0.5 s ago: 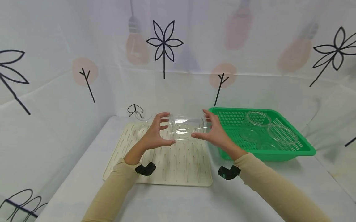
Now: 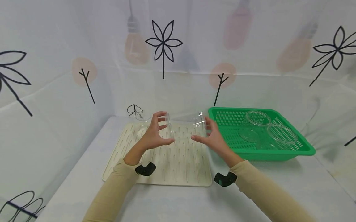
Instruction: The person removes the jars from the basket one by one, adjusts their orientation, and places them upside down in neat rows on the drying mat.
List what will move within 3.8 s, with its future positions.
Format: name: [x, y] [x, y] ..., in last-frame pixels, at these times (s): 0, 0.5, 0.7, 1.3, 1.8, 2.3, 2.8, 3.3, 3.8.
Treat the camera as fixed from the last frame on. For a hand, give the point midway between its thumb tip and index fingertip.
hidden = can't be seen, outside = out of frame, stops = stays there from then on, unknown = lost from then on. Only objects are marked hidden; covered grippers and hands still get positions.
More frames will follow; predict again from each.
clear plastic jar: [187, 126] [186, 124] [185, 123] [186, 120] [184, 120] [183, 123] [182, 122] [182, 118] [182, 116]
left hand: [175, 126] [174, 125] [173, 125] [175, 128] [180, 134] [180, 135] [177, 133] [169, 135] [157, 141]
right hand: [203, 127] [199, 134] [199, 133] [201, 126] [199, 122] [196, 122] [196, 121] [197, 118] [195, 116]

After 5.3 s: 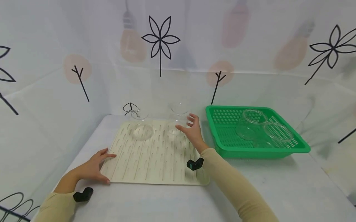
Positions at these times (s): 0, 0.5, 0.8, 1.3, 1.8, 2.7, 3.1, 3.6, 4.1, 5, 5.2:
right hand: [188, 119] [187, 122] [186, 123] [187, 122] [190, 116] [203, 107] [212, 104] [224, 102] [239, 102] [265, 102] [267, 103]

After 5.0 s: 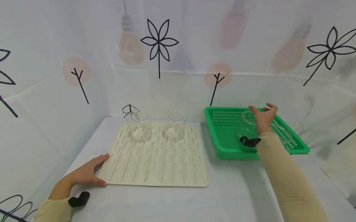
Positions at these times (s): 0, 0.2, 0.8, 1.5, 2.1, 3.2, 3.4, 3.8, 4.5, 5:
clear plastic jar: [250, 126] [250, 126] [249, 125] [226, 125] [226, 126] [224, 123] stops
right hand: [264, 103] [266, 104] [266, 106] [244, 112] [240, 122] [234, 117] [234, 116] [232, 114] [230, 113] [227, 114]

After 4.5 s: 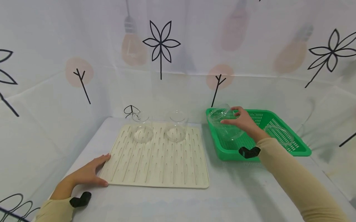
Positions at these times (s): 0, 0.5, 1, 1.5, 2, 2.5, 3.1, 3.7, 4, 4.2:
clear plastic jar: [227, 123] [225, 122] [222, 122] [217, 122] [213, 122] [206, 125] [198, 128] [192, 132] stops
left hand: [113, 170] [116, 168] [128, 156] [143, 146] [157, 139] [166, 135] [176, 132] [181, 134] [183, 135] [183, 135]
right hand: [231, 115] [229, 115] [225, 115] [220, 116] [216, 117] [209, 119] [199, 125] [192, 133] [190, 135] [190, 136]

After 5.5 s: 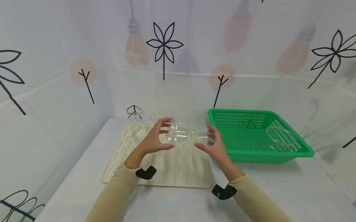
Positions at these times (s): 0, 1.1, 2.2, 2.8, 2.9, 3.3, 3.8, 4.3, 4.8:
clear plastic jar: [190, 133] [186, 130] [185, 128] [184, 128] [184, 128] [183, 127] [179, 126] [173, 128] [165, 130]
left hand: [178, 132] [174, 131] [182, 142] [179, 140] [178, 140] [167, 140] [150, 148] [133, 161] [121, 170]
right hand: [206, 134] [204, 139] [200, 127] [200, 126] [200, 126] [197, 125] [193, 125] [186, 126] [178, 127]

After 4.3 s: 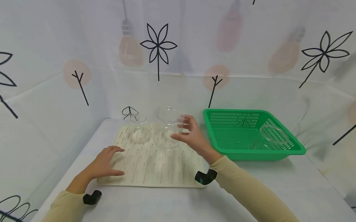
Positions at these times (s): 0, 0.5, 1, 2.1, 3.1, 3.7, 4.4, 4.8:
clear plastic jar: [168, 128] [160, 130] [149, 133] [132, 148] stops
left hand: [129, 163] [116, 172] [114, 173] stops
right hand: [181, 126] [173, 127] [161, 131] [142, 146] [155, 135] [169, 125] [187, 118] [200, 115]

